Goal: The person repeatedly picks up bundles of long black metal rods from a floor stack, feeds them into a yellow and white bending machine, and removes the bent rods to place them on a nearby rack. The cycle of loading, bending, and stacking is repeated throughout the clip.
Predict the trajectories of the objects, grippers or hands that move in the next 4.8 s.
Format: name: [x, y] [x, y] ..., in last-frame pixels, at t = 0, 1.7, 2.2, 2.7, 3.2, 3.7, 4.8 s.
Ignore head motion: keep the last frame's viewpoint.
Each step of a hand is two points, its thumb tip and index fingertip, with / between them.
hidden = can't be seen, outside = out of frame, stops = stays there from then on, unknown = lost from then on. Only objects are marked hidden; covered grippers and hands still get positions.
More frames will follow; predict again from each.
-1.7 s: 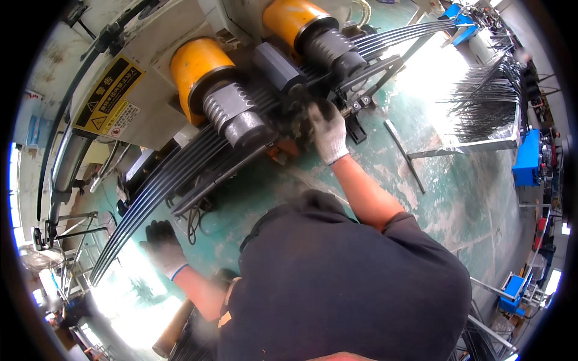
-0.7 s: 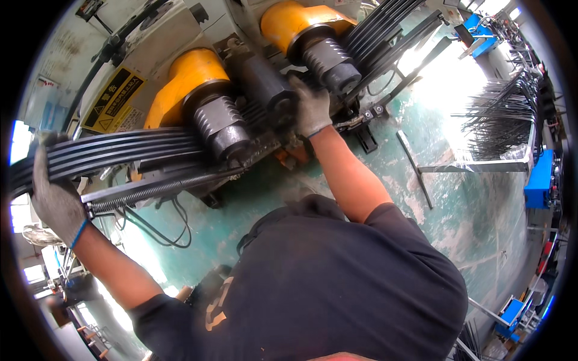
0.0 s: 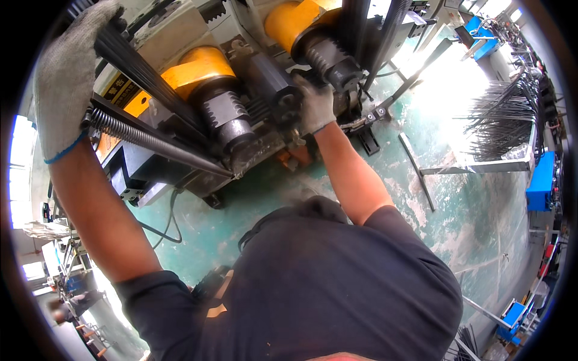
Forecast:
bundle of black metal rods: [257, 113] [269, 114] [290, 124] [285, 119] [286, 117] [288, 121] [290, 314]
left hand: [91, 33]/[96, 21] [88, 61]/[102, 38] [135, 52]/[140, 37] [120, 44]/[112, 60] [125, 42]/[109, 65] [126, 49]/[105, 68] outside
right hand: [296, 86]/[294, 78] [298, 92]/[297, 88] [304, 105]/[301, 90] [307, 100]/[304, 84] [305, 99]/[299, 83] [302, 91]/[297, 80] [277, 236]/[278, 237]

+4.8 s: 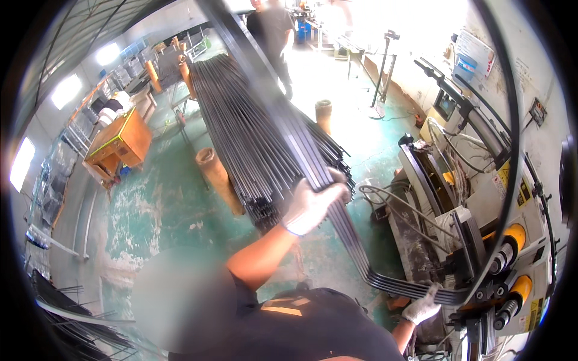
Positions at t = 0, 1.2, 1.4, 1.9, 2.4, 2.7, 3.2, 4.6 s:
bundle of black metal rods: [402, 288] [377, 300] [377, 301] [352, 306] [340, 311] [340, 312] [329, 311] [181, 335]
left hand: [343, 187]/[344, 182] [239, 278]/[237, 271] [236, 285]/[234, 279] [206, 292]/[203, 285] [196, 294]/[192, 286] [194, 294]/[192, 286] [189, 300]/[186, 293] outside/[117, 359]
right hand: [438, 283]/[431, 284] [402, 268]/[401, 267] [400, 266]/[399, 266] [379, 271]/[378, 270] [371, 275]/[371, 274] [371, 276]/[370, 275] [366, 269]/[365, 271] [186, 269]/[195, 260]

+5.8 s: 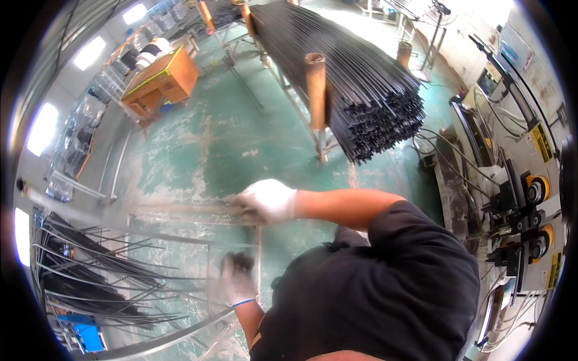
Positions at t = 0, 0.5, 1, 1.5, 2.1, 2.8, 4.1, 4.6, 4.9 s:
bundle of black metal rods: hidden hidden hidden hidden hidden hidden [368, 73] [380, 87] [432, 100]
left hand: [224, 257]/[232, 254] [301, 119]/[299, 119] [321, 48]/[318, 47] [327, 55]/[326, 50] [326, 55]/[325, 51] [325, 55]/[325, 51] [356, 66]/[360, 70] [393, 87]/[396, 89] [448, 72]/[450, 75]
right hand: [249, 215]/[240, 204] [376, 111]/[382, 103] [367, 91]/[384, 81] [369, 94]/[377, 93] [368, 85]/[375, 91] [372, 79]/[372, 84] [427, 161]/[439, 164] [447, 228]/[453, 226] [465, 305]/[470, 306]

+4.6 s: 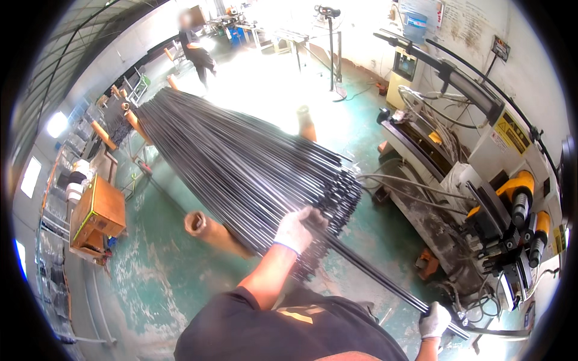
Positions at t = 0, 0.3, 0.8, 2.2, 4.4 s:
bundle of black metal rods: [289, 209] [363, 204] [475, 265] [502, 236] [477, 214]
left hand: [305, 206]/[309, 209] [380, 179]/[385, 179] [468, 197]/[472, 197] [460, 152]/[464, 158] [338, 73]/[340, 78]
right hand: [427, 312]/[431, 311] [473, 335]/[479, 330] [484, 309]/[485, 305] [512, 248]/[511, 248] [449, 299]/[447, 301]

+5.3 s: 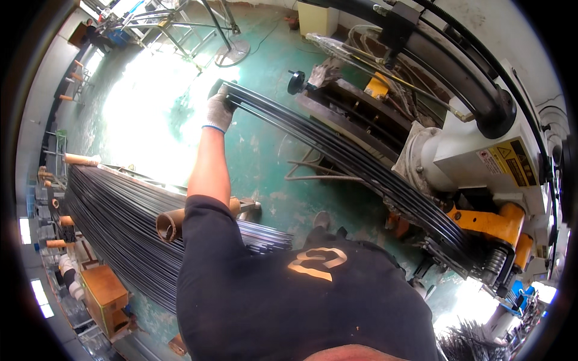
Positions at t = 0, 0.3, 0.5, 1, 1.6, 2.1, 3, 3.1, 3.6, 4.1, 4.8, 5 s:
bundle of black metal rods: [443, 226] [442, 226] [443, 226] [443, 226] [441, 227] [436, 227] [493, 271] stops
left hand: [221, 86]/[223, 79] [223, 85]/[220, 76] [225, 88]/[225, 80] [217, 89]/[219, 85] [227, 88]/[230, 82] [223, 82]/[230, 79] [248, 123]/[257, 126] [272, 145]/[277, 149] [325, 199]/[325, 201] [345, 190]/[347, 195] [340, 213]/[342, 213] [341, 200]/[343, 193]
right hand: [416, 277]/[412, 282] [414, 281]/[409, 286] [413, 281]/[409, 286] [416, 277]/[411, 282] [409, 281]/[404, 286] [402, 286]/[396, 289] [396, 280]/[391, 285] [396, 280]/[391, 285] [424, 264]/[421, 265] [390, 298]/[385, 303] [411, 290]/[407, 291] [401, 295]/[397, 299]

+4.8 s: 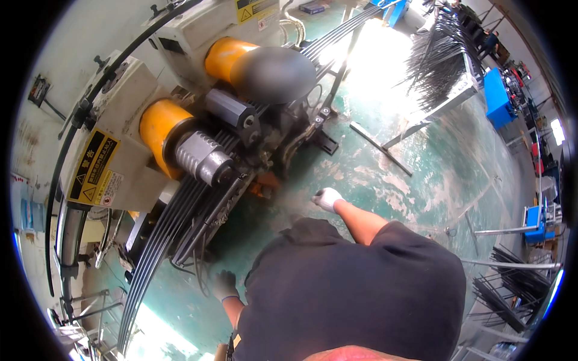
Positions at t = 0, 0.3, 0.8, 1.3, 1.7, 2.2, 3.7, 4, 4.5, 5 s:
bundle of black metal rods: [230, 138] [230, 138] [230, 138] [223, 144] [225, 145] [225, 146] [231, 150] [237, 150] [238, 143] [274, 161]
left hand: [223, 275]/[224, 271] [208, 276]/[206, 269] [90, 316]/[90, 294] unknown
right hand: [313, 198]/[318, 199] [325, 203]/[333, 204] [308, 166]/[310, 166] [253, 99]/[252, 98] [249, 100]/[246, 94] [249, 101]/[249, 91] [249, 109]/[246, 106] [249, 108]/[246, 106] [252, 106]/[247, 103] [290, 130]/[282, 118]

